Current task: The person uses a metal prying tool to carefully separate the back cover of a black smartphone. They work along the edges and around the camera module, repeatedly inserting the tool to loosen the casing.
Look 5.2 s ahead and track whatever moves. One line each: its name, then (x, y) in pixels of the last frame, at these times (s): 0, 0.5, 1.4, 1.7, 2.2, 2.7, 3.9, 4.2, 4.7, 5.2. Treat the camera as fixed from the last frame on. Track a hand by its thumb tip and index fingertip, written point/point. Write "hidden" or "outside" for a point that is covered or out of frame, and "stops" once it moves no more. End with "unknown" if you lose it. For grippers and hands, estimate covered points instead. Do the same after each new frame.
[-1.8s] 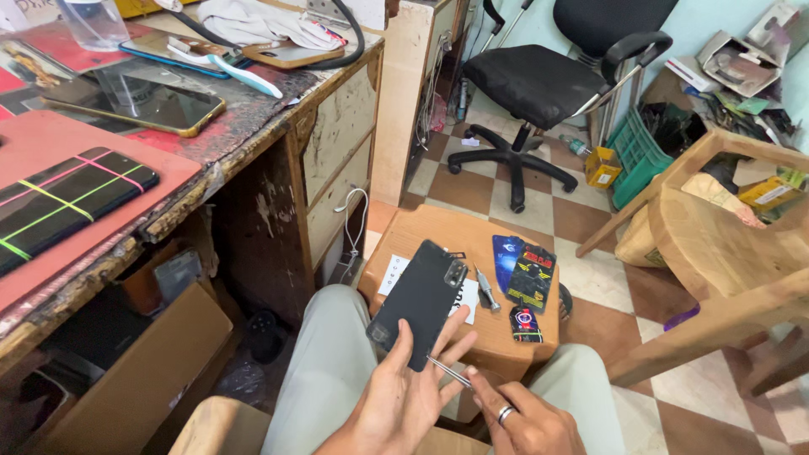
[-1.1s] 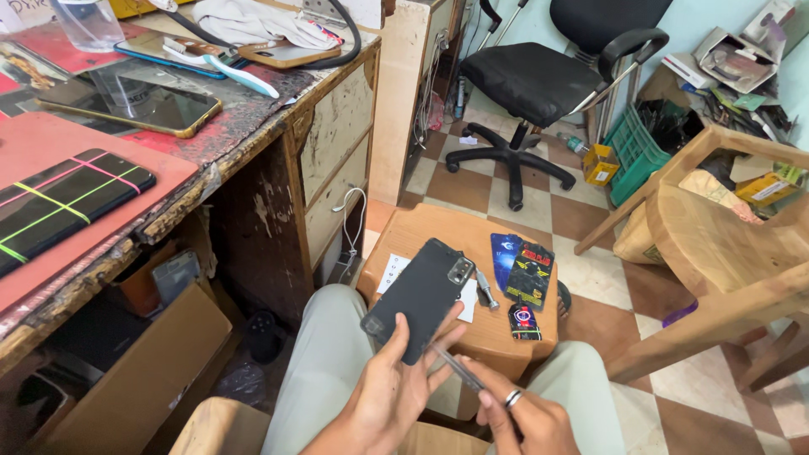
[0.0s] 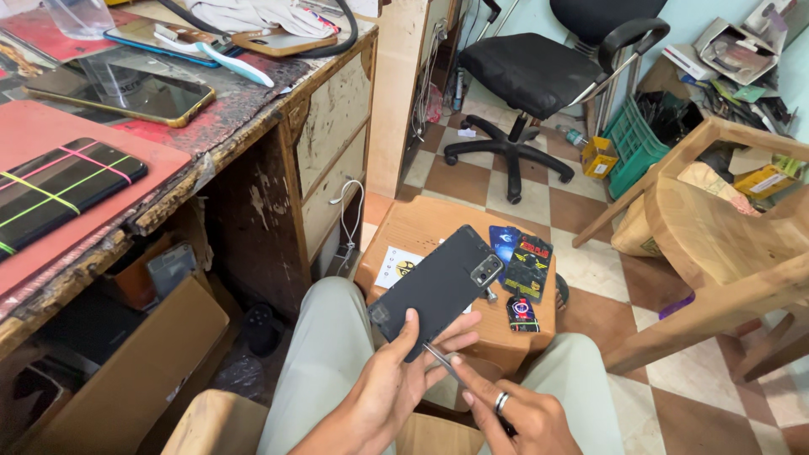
right hand: (475, 400)/(461, 360) (498, 409)/(461, 354) (474, 394)/(462, 387) (468, 396)/(462, 378) (468, 399)/(457, 393) (466, 406)/(457, 390) (463, 407)/(461, 399) (469, 395)/(460, 401) (470, 399)/(465, 413) (464, 397)/(463, 397)

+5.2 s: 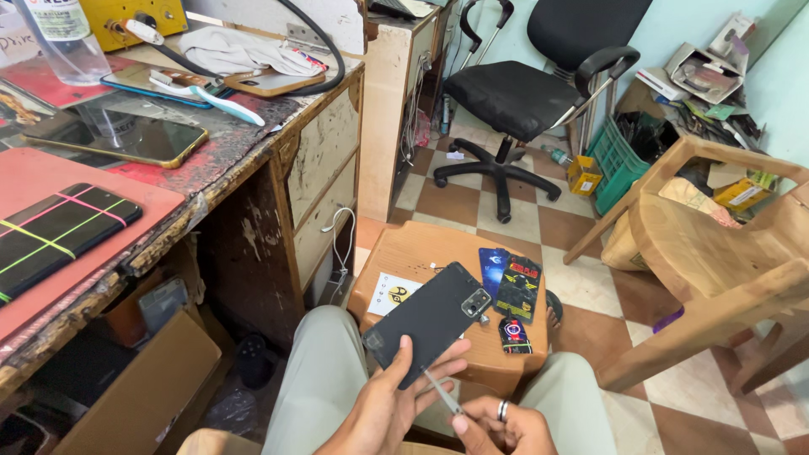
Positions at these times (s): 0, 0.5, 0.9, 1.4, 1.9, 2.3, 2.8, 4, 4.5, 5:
black smartphone: (426, 325) (431, 334) (423, 302) (429, 298) (429, 298) (429, 298) (429, 298) (424, 304) (405, 329) (408, 322)
metal tweezers (prying tool): (450, 401) (472, 380) (482, 376) (459, 414) (446, 414) (469, 397) (488, 386) (499, 374) (467, 409) (469, 399)
left hand: (400, 334)/(449, 338) (414, 343)/(428, 363) (404, 306)/(400, 333) (427, 403)/(430, 390) (404, 403)/(401, 394) (339, 314)/(348, 303) (402, 380)/(418, 376) (413, 307)/(425, 308) (410, 347)/(416, 309) (413, 337)/(422, 315)
right hand: (459, 421)/(458, 421) (483, 405)/(478, 384) (490, 396)/(480, 380) (470, 426)/(461, 403) (461, 427)/(451, 413) (488, 415)/(475, 410) (497, 399)/(485, 392) (506, 393)/(503, 385) (473, 419)/(471, 393) (479, 418)/(472, 383)

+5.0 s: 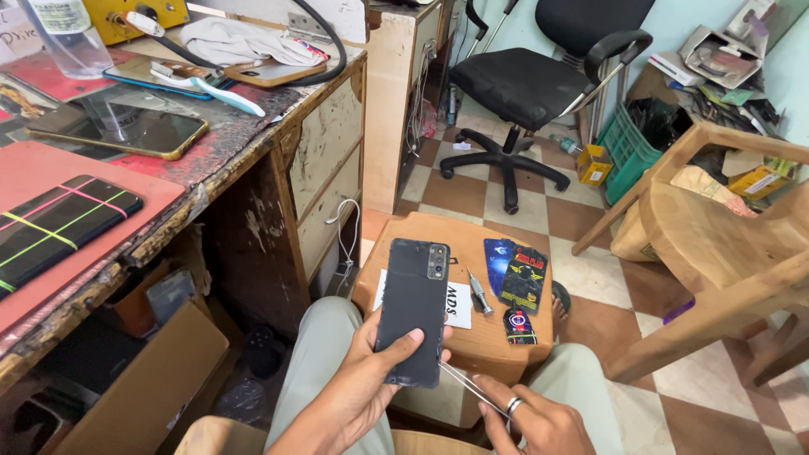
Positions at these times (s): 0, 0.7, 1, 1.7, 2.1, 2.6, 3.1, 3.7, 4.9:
black smartphone: (413, 312) (417, 319) (420, 320) (419, 325) (426, 331) (422, 324) (421, 324) (419, 325) (413, 331)
metal tweezers (prying tool): (477, 391) (471, 393) (469, 398) (464, 398) (460, 394) (471, 391) (468, 395) (465, 398) (452, 396)
left hand: (420, 328)/(428, 306) (421, 331)/(426, 329) (423, 331)/(426, 334) (423, 332)/(425, 336) (431, 339)/(432, 340) (426, 334)/(428, 334) (425, 333)/(428, 335) (425, 332)/(427, 337) (429, 363)/(421, 347)
right hand: (487, 409)/(479, 374) (488, 411)/(477, 378) (484, 415)/(471, 379) (484, 415)/(467, 381) (480, 414)/(466, 377) (488, 409)/(471, 369) (489, 413)/(471, 378) (485, 420)/(465, 381) (487, 428)/(465, 385)

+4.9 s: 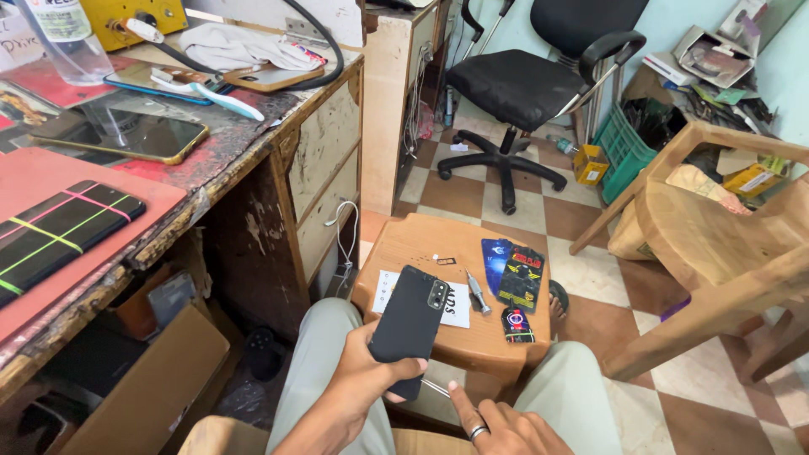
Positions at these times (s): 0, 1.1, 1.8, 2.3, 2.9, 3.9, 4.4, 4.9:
black smartphone: (408, 330) (417, 336) (422, 332) (419, 332) (421, 332) (414, 380) (423, 388) (428, 393)
metal tweezers (prying tool): (450, 396) (453, 407) (467, 399) (471, 390) (473, 385) (521, 365) (510, 367) (505, 365)
left hand: (426, 362)/(417, 346) (421, 373)/(416, 355) (421, 355)/(425, 349) (417, 347)/(422, 346) (421, 348)/(424, 347) (432, 368)/(415, 358) (442, 389)/(441, 387) (448, 401)/(450, 400)
right hand: (484, 426)/(463, 384) (478, 427)/(472, 407) (474, 403)/(466, 369) (481, 400)/(474, 365) (485, 400)/(477, 372) (518, 369)/(517, 346) (508, 375)/(513, 335) (511, 377)/(506, 347)

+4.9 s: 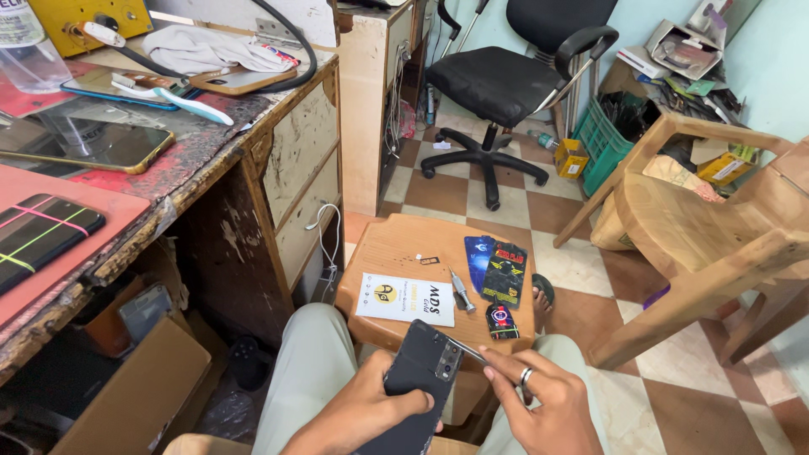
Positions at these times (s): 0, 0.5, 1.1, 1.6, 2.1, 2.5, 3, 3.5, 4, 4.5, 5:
black smartphone: (410, 394) (425, 408) (430, 409) (438, 406) (443, 405) (444, 408) (454, 405) stops
metal tweezers (prying tool): (487, 361) (477, 371) (472, 382) (472, 386) (474, 383) (467, 385) (461, 388) (462, 390) (468, 400) (455, 390) (460, 392)
left hand: (429, 402)/(432, 401) (437, 387)/(437, 374) (435, 385)/(443, 350) (441, 383)/(445, 347) (445, 381)/(441, 350) (444, 385)/(443, 378) (446, 393)/(447, 328) (451, 399)/(454, 359) stops
right hand: (493, 373)/(487, 344) (499, 386)/(482, 363) (475, 392)/(467, 379) (467, 401)/(467, 387) (468, 398)/(475, 389) (471, 401)/(476, 386) (468, 407)/(470, 378) (469, 412)/(477, 395) (474, 413)/(474, 396) (473, 408)/(471, 388) (478, 418)/(476, 398)

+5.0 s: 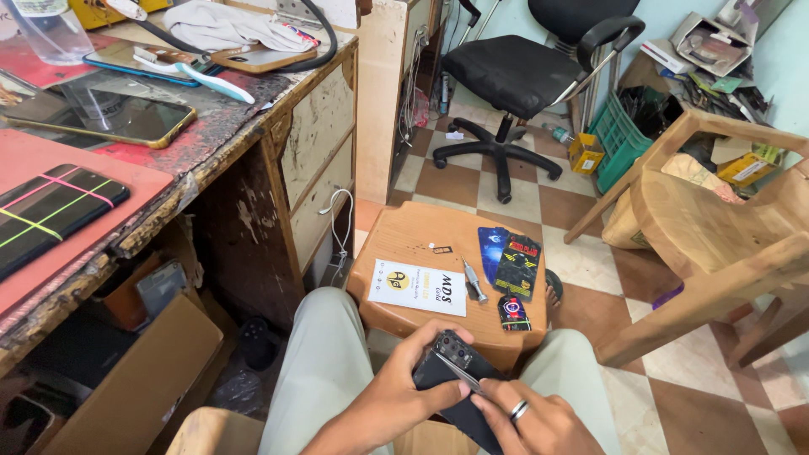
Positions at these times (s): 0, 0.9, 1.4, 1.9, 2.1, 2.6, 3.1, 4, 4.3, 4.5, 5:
black smartphone: (468, 396) (493, 388) (482, 389) (483, 392) (484, 390) (484, 392) (488, 397) (486, 399) (482, 392) (484, 394) (486, 399)
metal tweezers (prying tool): (471, 382) (484, 379) (467, 381) (464, 381) (465, 384) (469, 389) (480, 395) (475, 399) (468, 394) stops
left hand: (465, 392)/(468, 344) (438, 340)/(465, 344) (431, 340)/(463, 338) (429, 342)/(459, 350) (431, 336)/(462, 346) (434, 341)/(463, 348) stops
right hand: (488, 408)/(488, 388) (509, 398)/(497, 368) (484, 404)/(480, 378) (505, 418)/(477, 375) (495, 405)/(481, 372) (479, 403)/(489, 390) (469, 416)/(485, 381) (482, 415)/(488, 398) (478, 415)/(485, 393) (486, 410)/(490, 384) (484, 402)/(498, 395)

